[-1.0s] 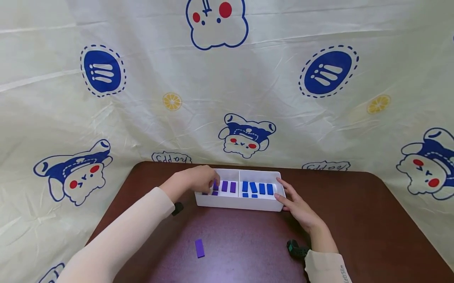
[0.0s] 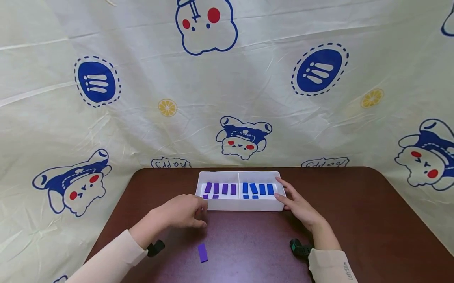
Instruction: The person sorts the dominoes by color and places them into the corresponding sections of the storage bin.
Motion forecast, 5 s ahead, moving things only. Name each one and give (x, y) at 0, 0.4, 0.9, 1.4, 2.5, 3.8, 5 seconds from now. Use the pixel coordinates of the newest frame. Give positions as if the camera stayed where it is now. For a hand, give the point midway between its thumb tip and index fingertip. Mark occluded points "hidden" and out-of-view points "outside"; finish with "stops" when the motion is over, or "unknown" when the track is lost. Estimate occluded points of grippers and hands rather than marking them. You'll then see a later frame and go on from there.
purple domino: (203, 252) (203, 252) (202, 252) (202, 250) (209, 214) (218, 187) (225, 192)
left hand: (213, 219) (211, 233) (213, 249) (212, 248) (219, 214) (230, 188) (234, 193)

